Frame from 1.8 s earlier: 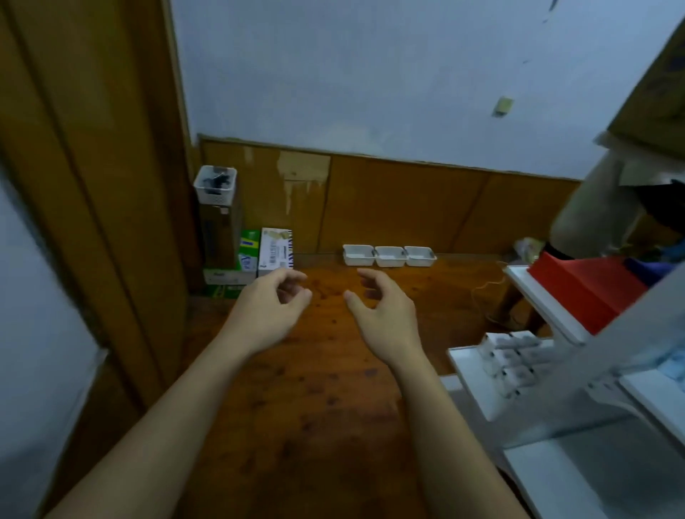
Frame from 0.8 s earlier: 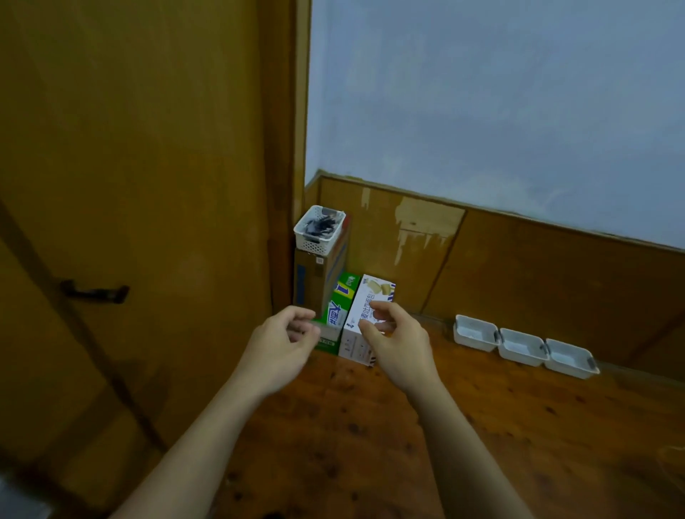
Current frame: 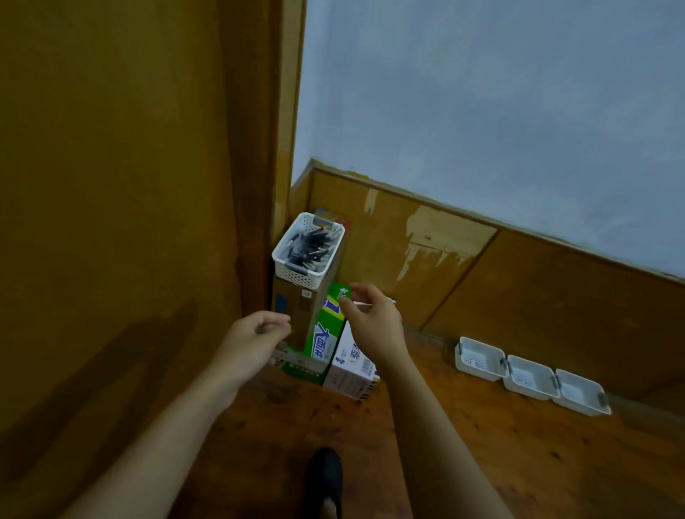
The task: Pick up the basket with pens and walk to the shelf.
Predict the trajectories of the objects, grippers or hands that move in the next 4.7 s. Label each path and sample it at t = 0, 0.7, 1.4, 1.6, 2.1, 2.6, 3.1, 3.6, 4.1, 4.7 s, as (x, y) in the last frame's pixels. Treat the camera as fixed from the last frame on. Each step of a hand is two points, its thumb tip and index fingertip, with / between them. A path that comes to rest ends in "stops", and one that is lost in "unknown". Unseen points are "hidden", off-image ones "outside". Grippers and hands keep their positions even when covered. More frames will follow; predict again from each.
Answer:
white plastic basket of pens: (308, 249) (308, 247) (308, 262) (311, 266) (301, 284) (260, 348) outside outside hidden hidden
left hand: (286, 322)/(293, 317) (308, 248)/(307, 255) (290, 255)/(296, 264) (287, 257)/(293, 262) (280, 277)/(283, 281) (223, 372)/(230, 380) outside unknown
right hand: (341, 294)/(348, 283) (336, 212)/(334, 213) (325, 222)/(327, 227) (328, 226)/(332, 233) (326, 241)/(330, 244) (282, 285)/(294, 290) outside outside unknown

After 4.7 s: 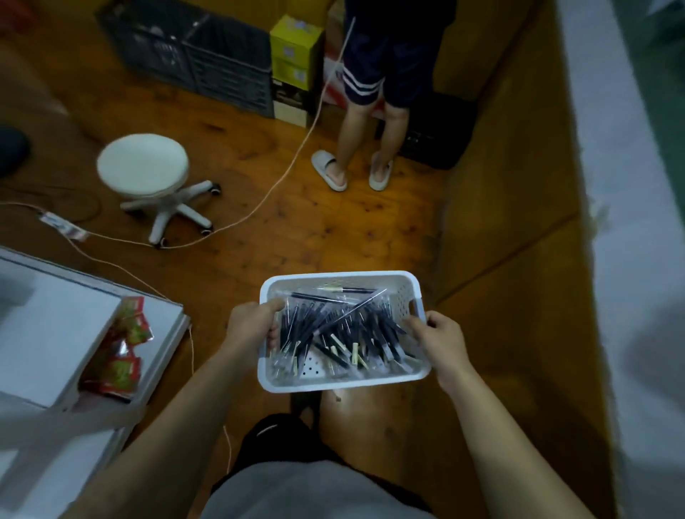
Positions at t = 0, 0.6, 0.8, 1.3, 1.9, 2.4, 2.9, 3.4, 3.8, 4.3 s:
white plastic basket of pens: (344, 332) (261, 183) (232, 145) (162, 102) (57, 55) (33, 38) outside outside outside outside
left hand: (284, 302)/(278, 318) (211, 184)/(195, 187) (183, 147)/(169, 158) (112, 109)/(107, 120) (21, 74)/(7, 81) (9, 63)/outside outside outside outside outside
right hand: (404, 316)/(405, 331) (306, 166)/(309, 168) (272, 134)/(276, 124) (188, 88)/(197, 75) (81, 23)/(86, 25) (53, 13)/(48, 4) outside outside outside outside

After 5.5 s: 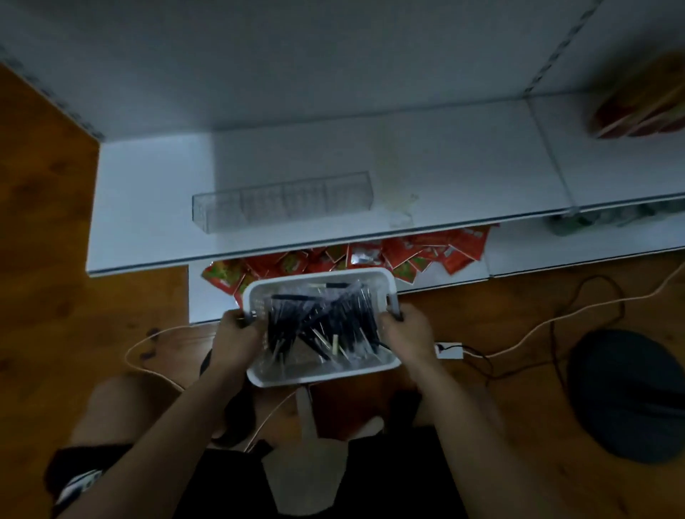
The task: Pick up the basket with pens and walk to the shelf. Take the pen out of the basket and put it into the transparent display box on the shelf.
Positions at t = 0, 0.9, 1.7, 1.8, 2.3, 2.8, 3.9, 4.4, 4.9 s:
white plastic basket of pens: (322, 326) (303, 380) (295, 387) (297, 378) (302, 365) (304, 351) (305, 338) stops
left hand: (270, 320)/(267, 331) (251, 363)/(250, 353) (244, 374)/(235, 365) (246, 362)/(236, 355) (259, 353)/(254, 355) (264, 344)/(267, 352) (292, 341)/(295, 342) (295, 334)/(297, 336) (291, 333)/(287, 326)
right hand: (384, 313)/(381, 321) (355, 371)/(356, 377) (344, 370)/(348, 377) (344, 365)/(347, 373) (344, 348)/(347, 350) (336, 334)/(338, 341) (319, 349)/(322, 333) (325, 346)/(324, 348) (313, 350)/(313, 346)

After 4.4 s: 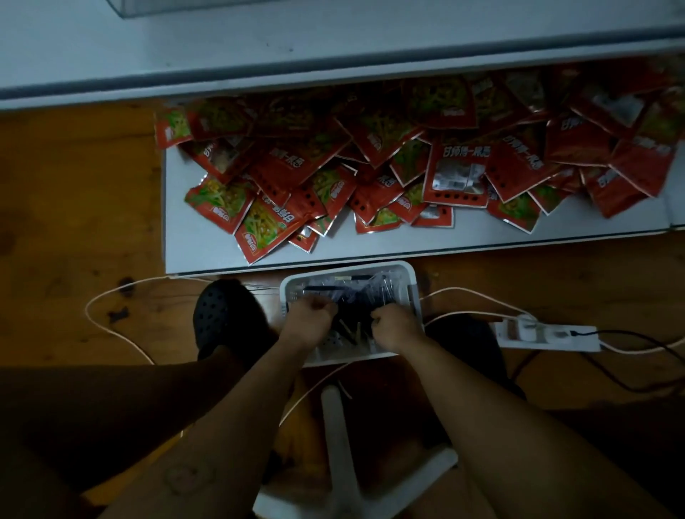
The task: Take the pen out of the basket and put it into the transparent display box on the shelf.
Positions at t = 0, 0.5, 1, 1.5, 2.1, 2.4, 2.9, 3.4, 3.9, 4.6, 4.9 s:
black pen in clear wrapper: hidden hidden (295, 138) hidden outside outside outside stops
left hand: (333, 302)/(335, 305) (332, 304)/(323, 289) (184, 170)/(186, 139) outside outside outside (248, 224)/(239, 225) (309, 325)/(304, 320) (318, 309)/(316, 311) (319, 324)/(318, 331) (319, 311)/(315, 324)
right hand: (377, 323)/(373, 325) (366, 332)/(366, 326) (253, 200)/(249, 201) unknown

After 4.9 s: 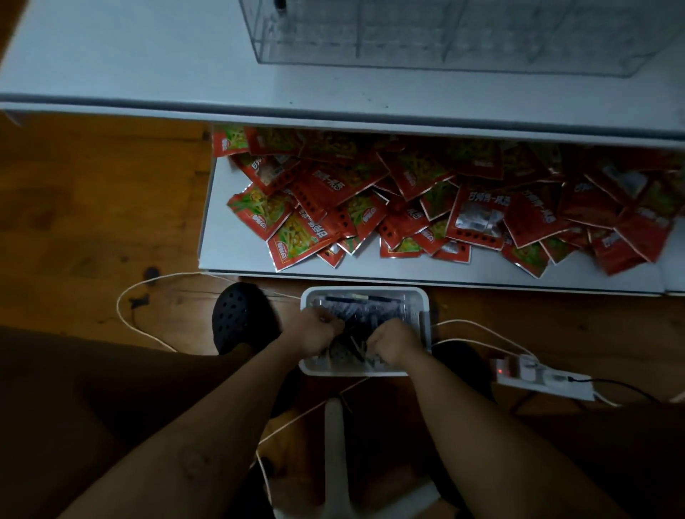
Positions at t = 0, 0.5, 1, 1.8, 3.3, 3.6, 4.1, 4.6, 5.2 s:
black pen in clear wrapper: hidden (399, 288) outside outside outside outside stops
left hand: (341, 323)/(336, 334) (362, 268)/(356, 272) outside/(213, 18) outside outside (281, 10)/(243, 59) (369, 313)/(353, 311) (356, 343)/(351, 342) (363, 335)/(355, 339)
right hand: (370, 348)/(370, 353) (391, 320)/(391, 304) outside outside outside outside (410, 331)/(414, 344) (388, 367)/(392, 356) (412, 336)/(410, 337)

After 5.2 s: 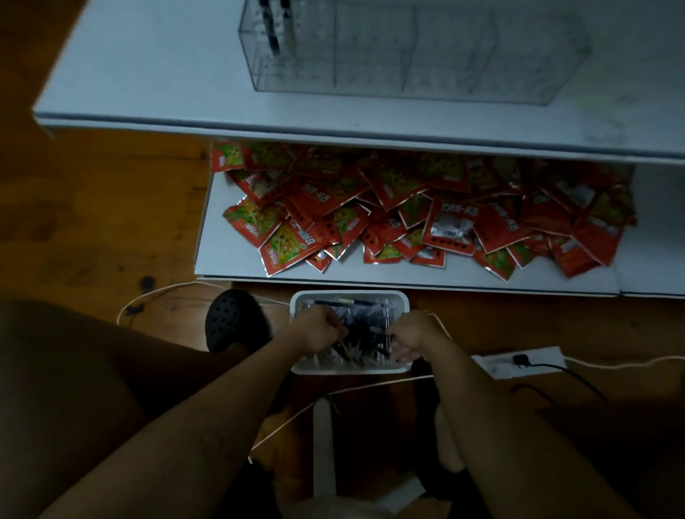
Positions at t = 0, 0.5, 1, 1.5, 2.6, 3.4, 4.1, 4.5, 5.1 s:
black pen in clear wrapper: hidden (352, 269) outside outside outside stops
black pen in clear wrapper: hidden hidden hidden hidden hidden hidden (367, 287) (384, 99) outside
left hand: (347, 330)/(340, 335) (330, 250)/(323, 258) outside outside/(246, 10) (352, 232)/(329, 235) (339, 331)/(330, 329) (351, 252)/(334, 262) (269, 82)/(256, 89) (276, 4)/outside
right hand: (392, 332)/(391, 335) (350, 279)/(342, 283) outside outside (400, 221)/(399, 229) (383, 360)/(386, 363) (368, 313)/(362, 295) (365, 114)/(365, 112) outside

